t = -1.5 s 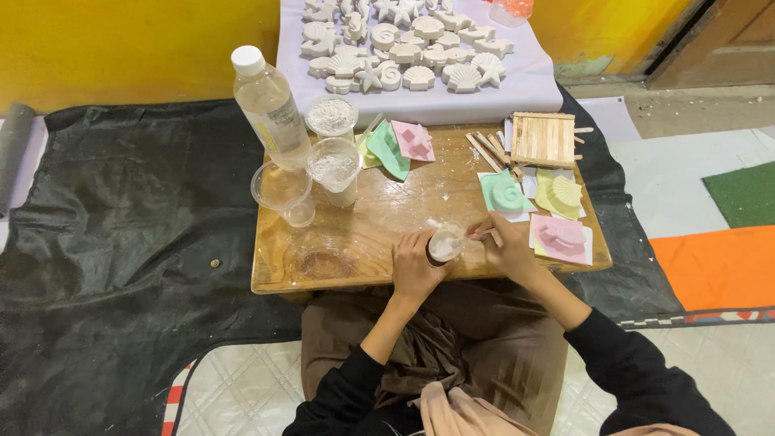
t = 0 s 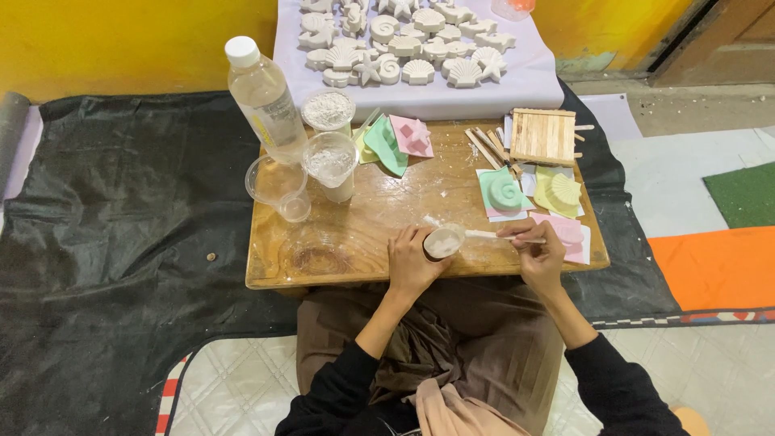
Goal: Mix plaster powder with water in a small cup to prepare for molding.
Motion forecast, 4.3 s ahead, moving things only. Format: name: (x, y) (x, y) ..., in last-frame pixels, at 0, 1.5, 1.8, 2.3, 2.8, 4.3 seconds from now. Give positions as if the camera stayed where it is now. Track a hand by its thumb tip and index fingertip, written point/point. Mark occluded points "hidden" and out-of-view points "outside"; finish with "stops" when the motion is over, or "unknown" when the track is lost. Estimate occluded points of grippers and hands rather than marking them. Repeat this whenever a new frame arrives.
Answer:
wooden stirring stick: (499, 237) (502, 227) (504, 228) (471, 219) (470, 230) (477, 224)
right hand: (511, 234)/(520, 244) (520, 216)/(521, 210) (521, 217)/(523, 211) (474, 209)/(473, 206) (482, 216)/(482, 214) (478, 214)/(482, 208)

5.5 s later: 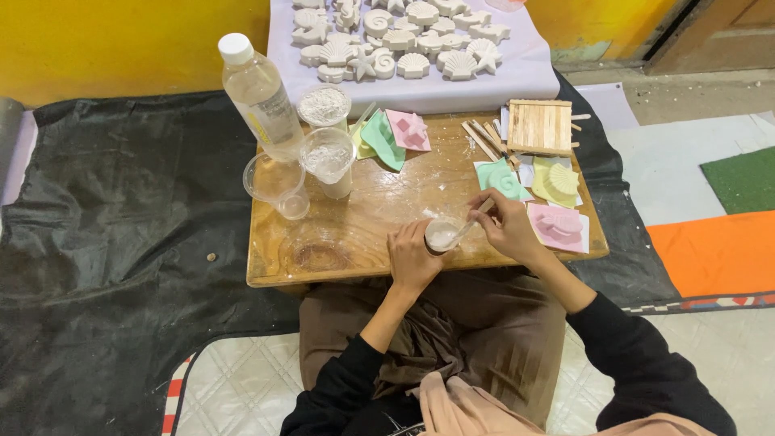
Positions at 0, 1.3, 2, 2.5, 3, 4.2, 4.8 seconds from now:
wooden stirring stick: (471, 222) (447, 229) (466, 222) (457, 230) (461, 230) hidden hidden
right hand: (469, 210)/(471, 203) (446, 222)/(437, 216) (470, 207)/(467, 203) (451, 226)/(454, 228) (458, 218)/(458, 223) (438, 231)/(446, 233) (442, 239)/(451, 242)

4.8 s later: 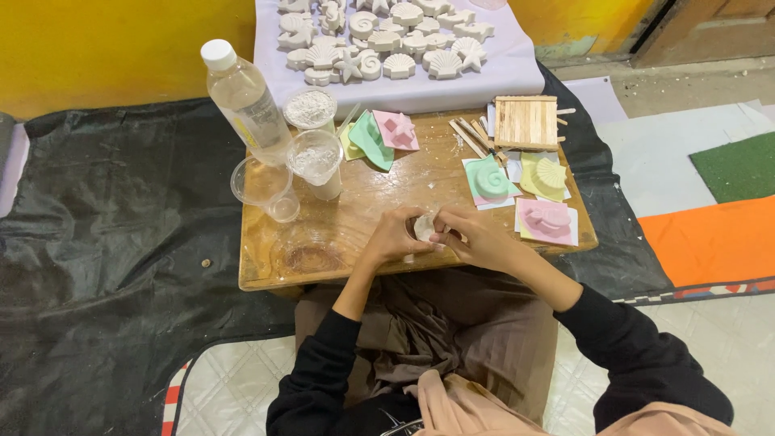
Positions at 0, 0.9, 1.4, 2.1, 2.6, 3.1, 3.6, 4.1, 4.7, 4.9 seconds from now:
wooden stirring stick: hidden (464, 226) (453, 217) (449, 212) (447, 224) (450, 229) (449, 230) (445, 222) (442, 217) (448, 225)
right hand: (430, 233)/(440, 235) (457, 218)/(462, 223) (453, 210)/(451, 214) (445, 203)/(444, 208) (436, 220)/(434, 221) (446, 223)/(443, 229) (448, 221)/(451, 232) (433, 214)/(432, 223) (432, 211)/(431, 218) (438, 219)/(438, 224)

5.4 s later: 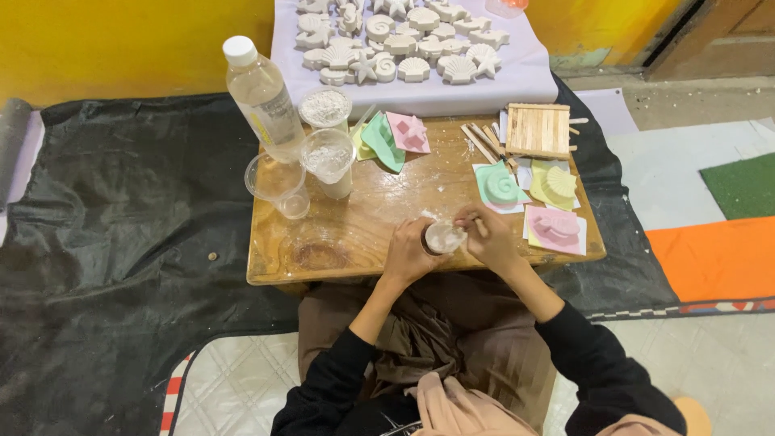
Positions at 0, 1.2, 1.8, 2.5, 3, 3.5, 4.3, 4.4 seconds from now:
small clear mixing cup: (443, 236) (382, 222) (361, 213) (364, 211) (361, 210) (363, 209) (367, 216) (368, 216)
wooden stirring stick: (463, 225) (393, 205) (377, 192) stops
clear plastic spoon: (354, 128) (354, 128) (353, 125) (334, 147) (337, 142) (349, 146) (381, 160) (383, 172)
left hand: (452, 258)/(436, 228) (396, 234)/(372, 215) (374, 234)/(346, 203) (378, 234)/(350, 207) (375, 230)/(347, 206) (375, 230)/(349, 207) (384, 234)/(352, 207) (385, 234)/(352, 207)
right hand: (458, 215)/(453, 222) (403, 194)/(397, 185) (361, 111)/(381, 98) (329, 134)/(330, 134) (328, 128)/(338, 133) (351, 108)/(360, 118) (402, 124)/(408, 138) (401, 136)/(408, 151)

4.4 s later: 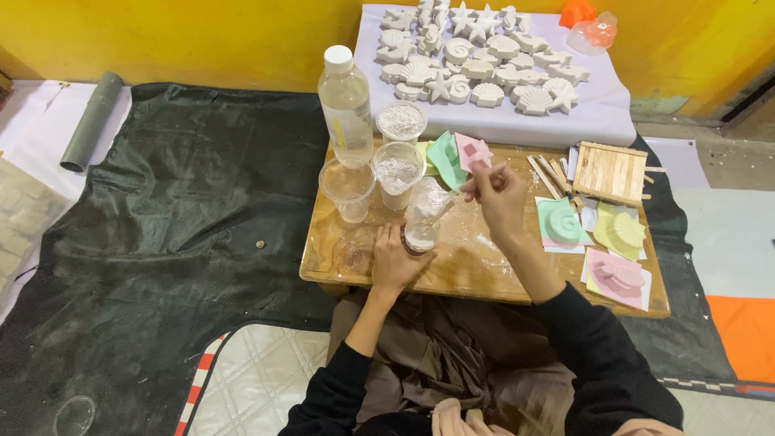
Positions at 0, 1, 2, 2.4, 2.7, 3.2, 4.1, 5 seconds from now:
small clear mixing cup: (420, 235) (421, 237) (432, 249) (442, 253) stops
wooden stirring stick: (440, 213) (440, 213) (449, 240) (457, 251) (460, 249) (456, 250) (463, 244) (455, 249)
clear plastic spoon: (448, 196) (426, 150) (420, 153) stops
left hand: (434, 255)/(407, 224) (436, 255)/(407, 225) (442, 264)/(429, 236) (449, 274)/(438, 239) (447, 275)/(438, 242) (444, 277)/(438, 243) (446, 276)/(440, 244) (452, 276)/(439, 245)
right hand: (472, 165)/(477, 180) (460, 121)/(462, 131) (451, 238)/(447, 229) (457, 244)/(454, 245) (463, 242)/(461, 244) (459, 242)/(458, 248) (468, 237)/(464, 245) (454, 242)/(454, 247)

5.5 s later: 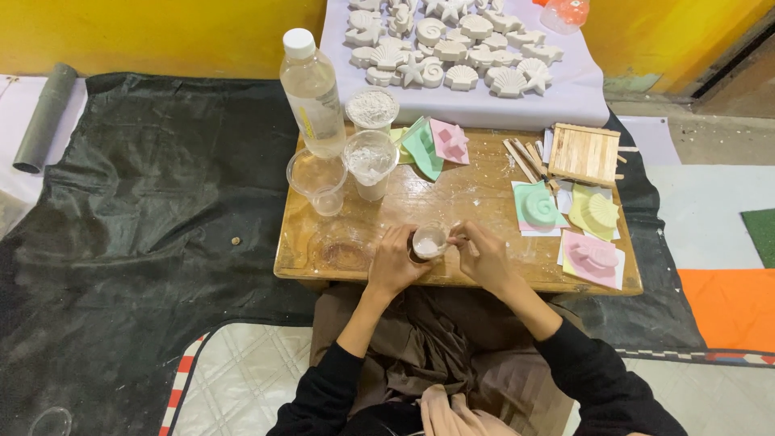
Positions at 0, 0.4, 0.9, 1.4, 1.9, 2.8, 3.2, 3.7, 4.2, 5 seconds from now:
wooden stirring stick: (449, 242) (446, 230) (443, 231) (434, 238) (437, 231) (447, 237) (441, 230) (448, 236) (453, 233) (458, 244)
right hand: (451, 234)/(452, 242) (445, 221)/(443, 229) (442, 220)/(437, 226) (429, 230)/(427, 238) (442, 224)/(442, 229) (442, 227)/(450, 237) (441, 227)/(442, 229) (445, 231)/(448, 240) (455, 223)/(454, 225) (454, 235)/(450, 240)

